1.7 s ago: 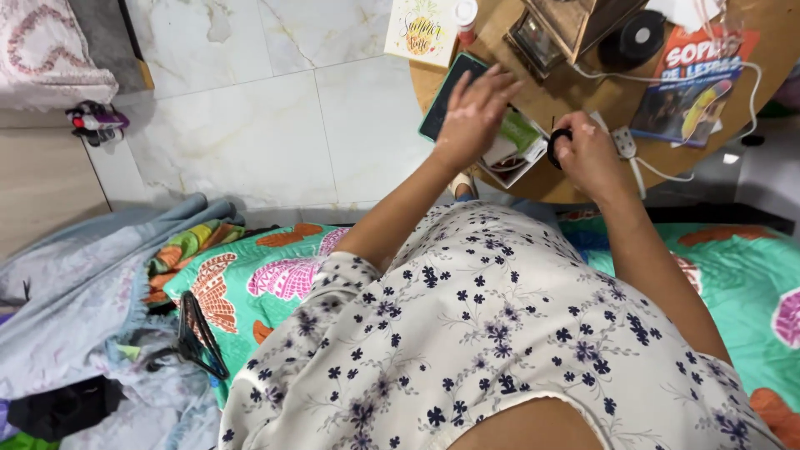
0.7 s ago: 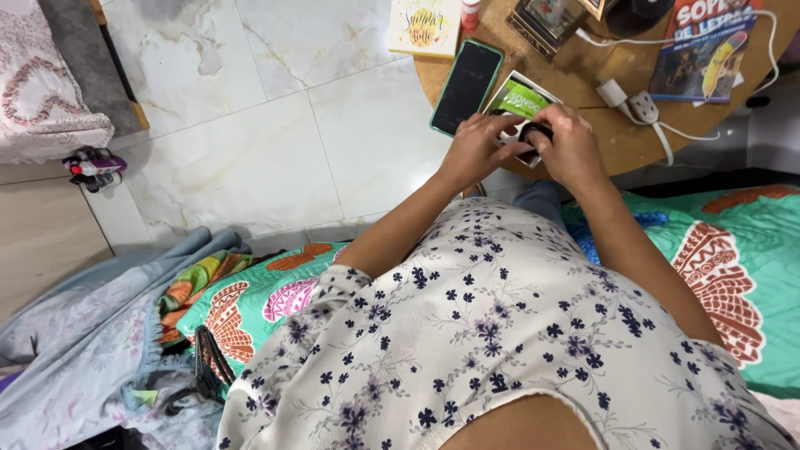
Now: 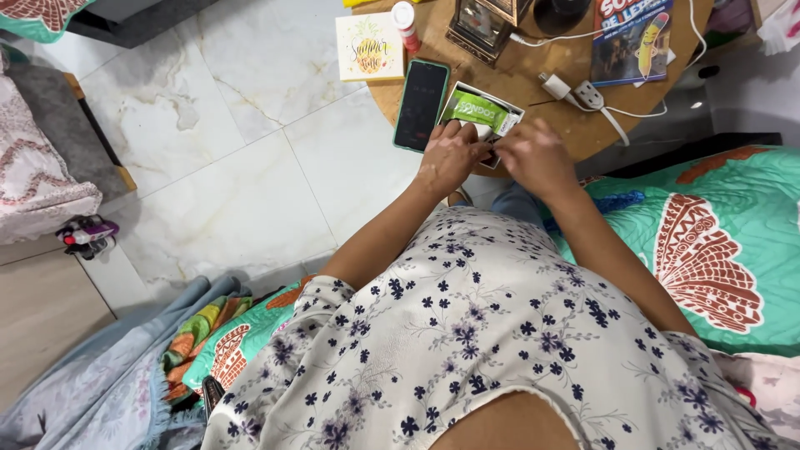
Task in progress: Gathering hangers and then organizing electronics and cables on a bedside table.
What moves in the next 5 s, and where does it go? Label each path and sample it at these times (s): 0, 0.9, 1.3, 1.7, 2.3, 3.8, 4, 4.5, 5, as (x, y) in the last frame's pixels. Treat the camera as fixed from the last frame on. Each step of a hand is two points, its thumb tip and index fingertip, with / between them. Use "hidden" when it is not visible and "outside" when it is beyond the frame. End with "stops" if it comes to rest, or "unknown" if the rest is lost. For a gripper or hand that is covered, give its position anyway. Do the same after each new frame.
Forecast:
left hand: (488, 157)/(489, 150) (480, 160)/(489, 149) (483, 160)/(489, 158) (487, 162)/(490, 156) (470, 156)/(471, 150) (597, 75)/(600, 63) (592, 73)/(595, 59) (575, 82)/(578, 62) (583, 88)/(591, 60)
right hand: (503, 152)/(502, 146) (532, 116)/(538, 118) (544, 112)/(550, 107) (502, 138)/(508, 131) (494, 156)/(489, 151) outside outside outside outside

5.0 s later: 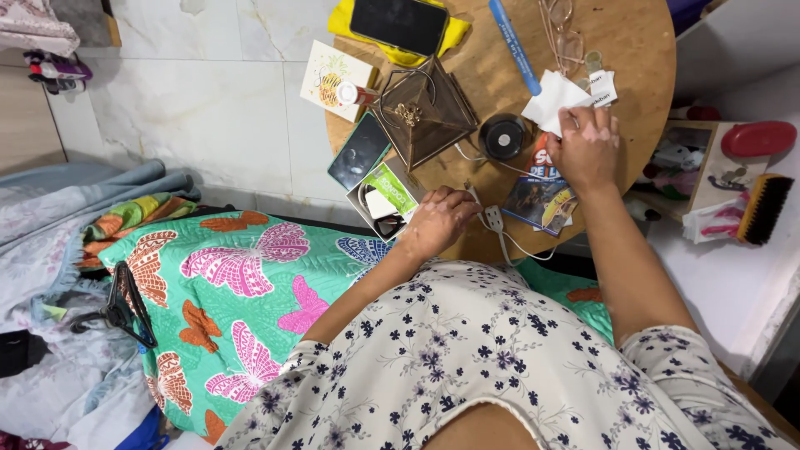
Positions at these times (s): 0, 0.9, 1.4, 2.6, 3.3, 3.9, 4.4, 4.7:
white paper napkin: (555, 104) (557, 153) stops
small bunch of coins: (592, 61) (592, 61) (592, 61) (594, 62) (595, 55) (613, 54) (493, 177) (284, 243)
left hand: (465, 225)/(479, 208) (474, 234)/(485, 222) (487, 228)/(500, 219) (484, 230)/(496, 219) (478, 229)/(490, 218) (471, 235)/(484, 222) (412, 255)/(431, 242) (276, 258)/(262, 242)
right hand: (551, 135)/(563, 116) (573, 135)/(582, 124) (553, 105)/(566, 97) (589, 71)/(602, 61) (588, 66)/(599, 45) (600, 56)/(618, 50) (503, 176)/(525, 172) (310, 243)/(315, 229)

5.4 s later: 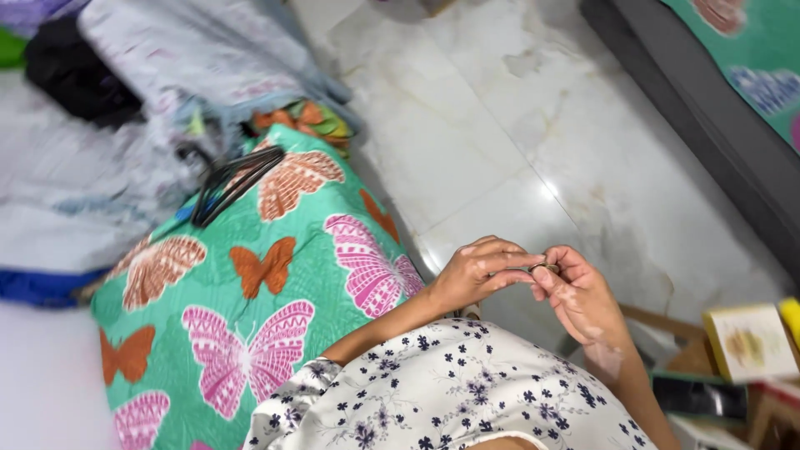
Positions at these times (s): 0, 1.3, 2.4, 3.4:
small bunch of coins: (545, 267) outside hidden hidden
left hand: (525, 283)/(539, 257) outside outside (77, 22)/(95, 41)
right hand: (545, 270)/(546, 264) outside outside outside

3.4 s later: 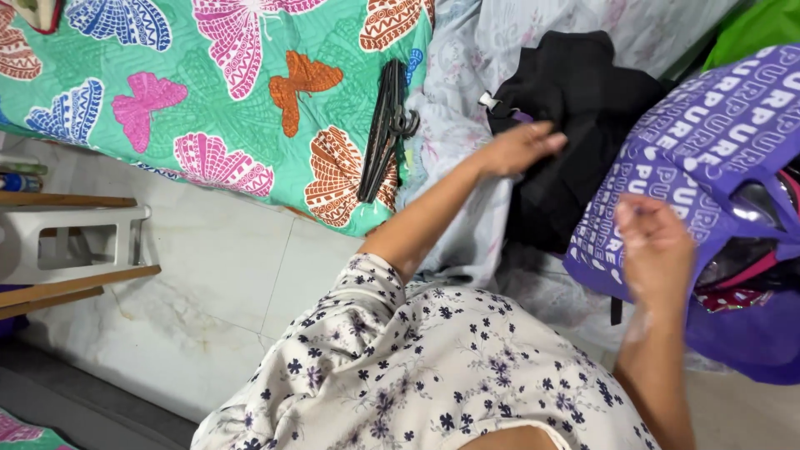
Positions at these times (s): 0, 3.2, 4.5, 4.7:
black backpack with purple trim: (572, 131) (530, 70) (480, 135) (476, 136)
left hand: (560, 141)/(554, 137) outside (507, 106)/(510, 56) (504, 107)/(505, 62)
right hand: (619, 208)/(622, 201) (584, 134)/(598, 119) (496, 22)/(512, 7) (467, 40)/(476, 26)

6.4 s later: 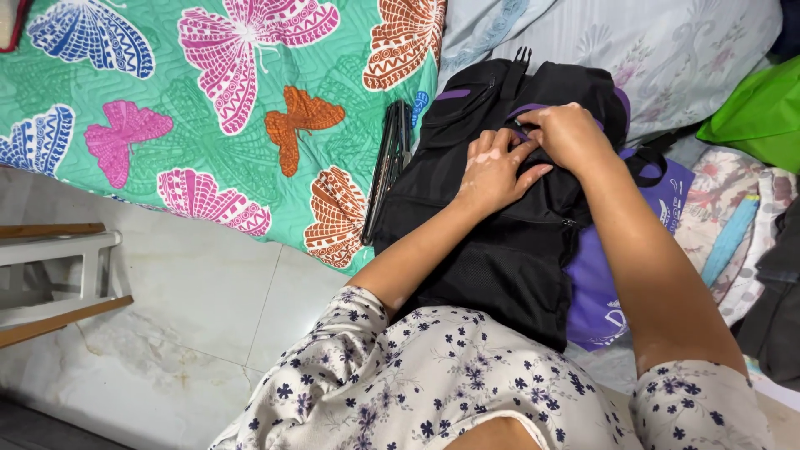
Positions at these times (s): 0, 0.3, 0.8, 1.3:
left hand: (548, 171)/(536, 142) (548, 145)/(537, 135) (570, 127)/(551, 122) (487, 120)/(477, 118)
right hand: (534, 132)/(523, 114) (576, 137)/(590, 113) (584, 149)/(604, 130) (589, 152)/(603, 135)

